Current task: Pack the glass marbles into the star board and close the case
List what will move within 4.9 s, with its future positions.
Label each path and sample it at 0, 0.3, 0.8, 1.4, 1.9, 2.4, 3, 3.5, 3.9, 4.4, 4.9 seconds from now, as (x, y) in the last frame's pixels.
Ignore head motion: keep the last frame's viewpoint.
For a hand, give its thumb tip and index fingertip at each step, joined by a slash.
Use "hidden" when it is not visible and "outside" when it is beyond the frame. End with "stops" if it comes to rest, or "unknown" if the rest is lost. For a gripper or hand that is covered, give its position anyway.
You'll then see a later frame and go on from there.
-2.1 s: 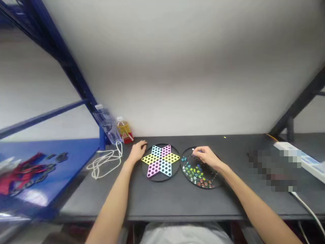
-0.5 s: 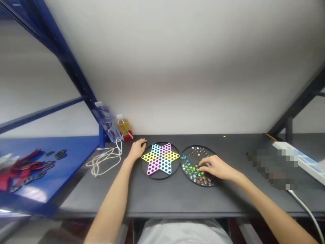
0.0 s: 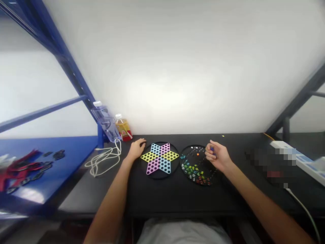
bunch of dark blue marbles: (212, 150) (193, 145) (173, 144) (172, 147) stops
bunch of light blue marbles: (185, 161) (185, 161) (185, 161) (185, 161) (185, 161) (185, 161) (185, 161) (185, 155) (193, 146) (186, 153) (196, 147)
right hand: (211, 142)/(212, 150) (188, 135)/(195, 142) (171, 134)/(176, 139) (171, 134)/(171, 139) (171, 134)/(169, 140) (189, 146)/(188, 147) (191, 145)/(189, 144) (182, 156)/(184, 156) (191, 139)/(190, 145) (180, 156)/(182, 156) (195, 140)/(197, 145)

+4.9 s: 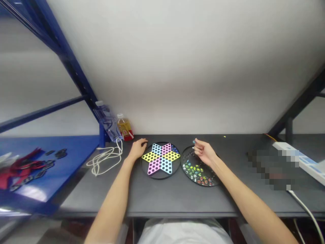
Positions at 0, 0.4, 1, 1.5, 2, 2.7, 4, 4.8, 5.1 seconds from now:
bunch of light blue marbles: (198, 148) (196, 149) (196, 151) (194, 155) (200, 151) (204, 164) (175, 156) hidden hidden
right hand: (196, 140)/(199, 145) (191, 146)/(197, 152) (193, 146)/(193, 152) (188, 159)/(191, 161) (195, 143)/(196, 151) (198, 169)/(198, 167) (172, 144)/(174, 154) (153, 162)/(151, 156) (145, 162)/(146, 160)

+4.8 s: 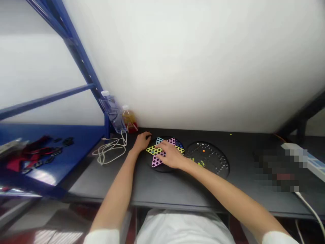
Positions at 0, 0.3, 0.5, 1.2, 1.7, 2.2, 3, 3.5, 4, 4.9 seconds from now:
bunch of dark blue marbles: (179, 144) (179, 144) (179, 144) (179, 144) (178, 143) (172, 138) (164, 138) (158, 139) stops
bunch of light blue marbles: hidden hidden hidden (179, 160) (179, 160) (180, 148) (176, 143) (172, 141) stops
bunch of yellow marbles: (201, 163) (201, 163) (201, 163) (201, 163) (201, 163) (201, 163) (201, 163) (201, 163) (201, 163) (206, 157)
left hand: (150, 137)/(153, 135) (150, 137)/(152, 135) (150, 138)/(153, 135) (150, 137)/(152, 135) (155, 136)/(155, 135) (149, 143)/(153, 135) (160, 138)/(159, 138) (154, 133)/(152, 138) (150, 132)/(149, 137) (151, 133)/(150, 138)
right hand: (157, 155)/(156, 149) (149, 155)/(150, 153) (149, 158)/(147, 157) (181, 155)/(179, 151) (203, 142)/(201, 141) (209, 140)/(207, 138) (204, 165)/(200, 161) (203, 160)/(202, 158) (198, 148)/(198, 149) (204, 161)/(203, 158)

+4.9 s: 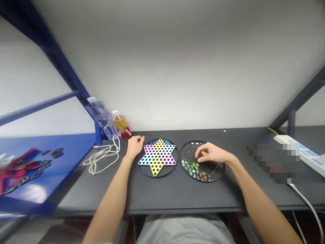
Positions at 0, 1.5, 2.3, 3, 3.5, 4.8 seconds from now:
bunch of yellow marbles: (200, 158) (198, 151) (202, 149) (205, 160) (190, 141) (174, 151)
left hand: (144, 137)/(143, 142) (146, 138)/(145, 144) (146, 138)/(145, 144) (148, 142)/(149, 142) stops
right hand: (198, 162)/(197, 159) (191, 154)/(199, 158) (197, 143)/(205, 151) (201, 162)/(202, 164) (185, 131)/(192, 138) (183, 135)/(184, 141)

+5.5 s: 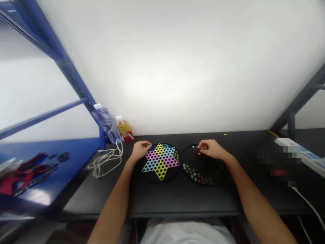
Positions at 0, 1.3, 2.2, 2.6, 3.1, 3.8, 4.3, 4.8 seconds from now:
bunch of green marbles: (192, 174) (192, 174) (192, 174) (192, 174) (192, 174) (196, 153) (193, 160) (196, 152)
right hand: (201, 150)/(199, 150) (163, 161)/(163, 162) (189, 163)/(185, 162) (189, 163)/(185, 160) (190, 147)/(186, 148) (192, 148)/(193, 151) (188, 166)/(189, 166) (191, 149)/(192, 151)

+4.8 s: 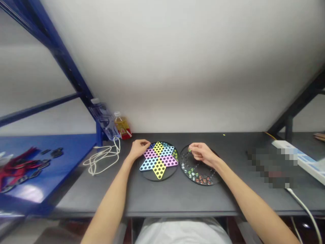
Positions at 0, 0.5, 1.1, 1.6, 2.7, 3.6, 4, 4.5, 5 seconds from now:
bunch of dark blue marbles: (152, 145) (152, 145) (152, 145) (152, 145) (152, 145) (148, 149) (143, 158) stops
bunch of light blue marbles: (165, 144) (165, 144) (165, 144) (165, 144) (165, 144) (161, 143) (153, 145) stops
bunch of yellow marbles: (175, 153) (175, 153) (175, 153) (175, 153) (175, 153) (174, 148) (167, 144) stops
bunch of green marbles: (196, 152) (196, 151) (197, 151) (195, 159) (204, 150) (201, 158) (209, 146) (192, 146) (177, 148)
left hand: (150, 144)/(150, 144) (149, 144)/(150, 145) (149, 144)/(150, 145) (149, 144)/(150, 145) (149, 144)/(150, 144) (147, 146)/(151, 145) (143, 144)/(138, 150) (146, 140)/(146, 145) (146, 140)/(146, 146)
right hand: (191, 148)/(192, 151) (190, 153)/(196, 157) (193, 147)/(192, 152) (189, 164)/(190, 167) (199, 139)/(205, 149) (196, 166)/(197, 166) (205, 137)/(204, 141) (187, 135)/(192, 143) (171, 138)/(176, 146)

